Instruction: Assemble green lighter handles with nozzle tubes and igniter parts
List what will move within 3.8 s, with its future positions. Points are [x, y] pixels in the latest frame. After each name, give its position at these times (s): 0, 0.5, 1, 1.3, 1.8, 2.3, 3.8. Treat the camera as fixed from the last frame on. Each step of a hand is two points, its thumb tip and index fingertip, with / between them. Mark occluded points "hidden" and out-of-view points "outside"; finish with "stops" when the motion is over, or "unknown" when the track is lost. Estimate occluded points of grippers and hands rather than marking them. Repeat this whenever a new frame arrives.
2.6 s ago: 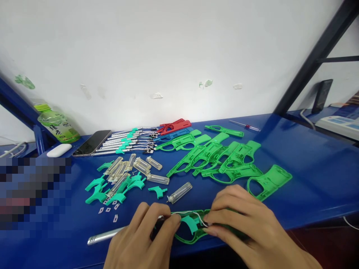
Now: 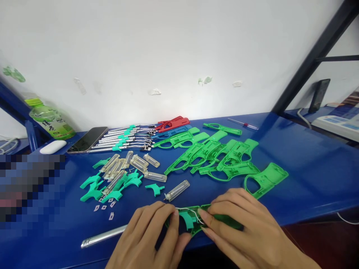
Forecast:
green lighter handle half with teal trigger: [197, 220] [198, 221] [198, 222] [197, 222] [196, 222] [195, 222] [191, 229]
silver nozzle tube with igniter wires: [112, 233] [89, 245] [87, 239] [89, 238] [107, 233] [123, 229] [123, 229]
left hand: [177, 234]/[178, 216] [155, 222]/[167, 209] [145, 230]/[163, 221] [141, 228]/[162, 221] unknown
right hand: [209, 220]/[202, 221] [206, 227]/[203, 219] [206, 226]/[204, 220] [204, 227]/[203, 221] [207, 228]/[199, 220] [213, 221]/[202, 215] [183, 194]/[177, 199]

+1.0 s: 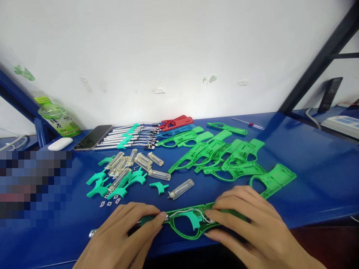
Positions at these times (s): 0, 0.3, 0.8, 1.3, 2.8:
green lighter handle half with teal trigger: [203, 220] [202, 220] [201, 220] [201, 221] [197, 227]
silver nozzle tube with igniter wires: [94, 233] [95, 232] [112, 229] [127, 226] [127, 226]
right hand: [211, 225]/[208, 219] [209, 226]/[207, 220] [212, 227]/[204, 219] [218, 220]/[206, 214] [187, 192]/[181, 197]

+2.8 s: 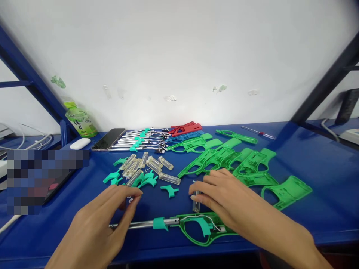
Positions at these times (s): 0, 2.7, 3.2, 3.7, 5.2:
green lighter handle half with teal trigger: [212, 227] [212, 227] [212, 227] [224, 225] [208, 225]
silver nozzle tube with igniter wires: [140, 224] [140, 224] [140, 224] [131, 226] [131, 229]
clear plastic gas tank: [196, 199] [189, 218] [192, 214] [253, 180] [223, 241]
small white plastic lever clip: hidden hidden [188, 224] [252, 182] [215, 250]
right hand: [197, 197]/[191, 202] [198, 206]/[185, 206] [198, 202]/[188, 205] [234, 198]/[238, 195] [214, 215]/[217, 228]

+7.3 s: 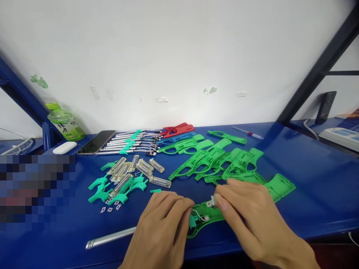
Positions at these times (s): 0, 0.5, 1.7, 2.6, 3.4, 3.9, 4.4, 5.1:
green lighter handle half with teal trigger: [210, 217] [204, 220] [203, 223] [210, 220] [211, 222] [209, 224] [208, 224] [212, 223]
clear plastic gas tank: [216, 200] [206, 208] [203, 210] [211, 203] [209, 206] [206, 209] [205, 210] [214, 204]
small white plastic lever clip: [210, 203] [201, 211] [199, 211] [199, 207] [200, 207] [198, 209] [198, 210] [201, 207]
left hand: [184, 208]/[197, 208] [188, 210]/[197, 213] [189, 213]/[201, 216] [187, 211]/[198, 216] [186, 212]/[197, 212] [185, 212]/[195, 216] [185, 213]/[196, 218] [195, 216]/[202, 215]
right hand: [218, 198]/[228, 220] [208, 206]/[214, 224] [204, 212]/[209, 221] [208, 203]/[204, 206] [210, 207]/[205, 208] [209, 211]/[205, 214] [207, 214]/[206, 218] [208, 203]/[207, 205]

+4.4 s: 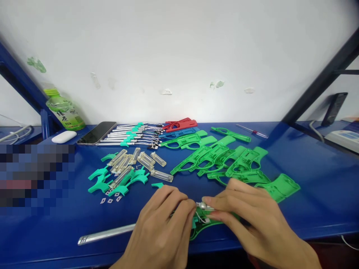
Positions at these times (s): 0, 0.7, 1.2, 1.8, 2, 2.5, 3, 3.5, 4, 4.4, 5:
silver nozzle tube with igniter wires: [122, 229] [123, 228] [124, 229] [122, 230] [112, 233] [126, 229] stops
clear plastic gas tank: [209, 206] [219, 201] [218, 201] [220, 202] [220, 202] [218, 204] [211, 210] stops
small white plastic lever clip: [201, 205] [204, 203] [204, 205] [204, 205] [205, 207] [205, 209] stops
left hand: [187, 208]/[199, 213] [197, 211]/[204, 211] [193, 212]/[202, 214] [190, 212]/[201, 207] [169, 212]/[190, 202] [206, 226]/[199, 204] [187, 228]/[194, 213] [186, 224]/[194, 213] [189, 222]/[194, 204] [187, 219]/[195, 214] [187, 222]/[200, 213]
right hand: [210, 210]/[209, 214] [212, 199]/[210, 201] [211, 202]/[209, 203] [212, 209]/[214, 205] [214, 207]/[214, 203] [212, 203]/[212, 205] [211, 209]/[212, 213] [211, 211]/[213, 216] [211, 211]/[216, 219] [212, 209]/[215, 217] [211, 208]/[213, 215]

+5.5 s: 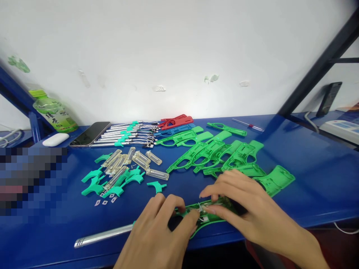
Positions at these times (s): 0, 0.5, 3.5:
silver nozzle tube with igniter wires: [120, 230] [119, 231] [131, 217]
green lighter handle cover half: [275, 181] [275, 181] [220, 203]
right hand: [206, 206]/[203, 200] [207, 207]/[202, 212] [243, 185]/[244, 212]

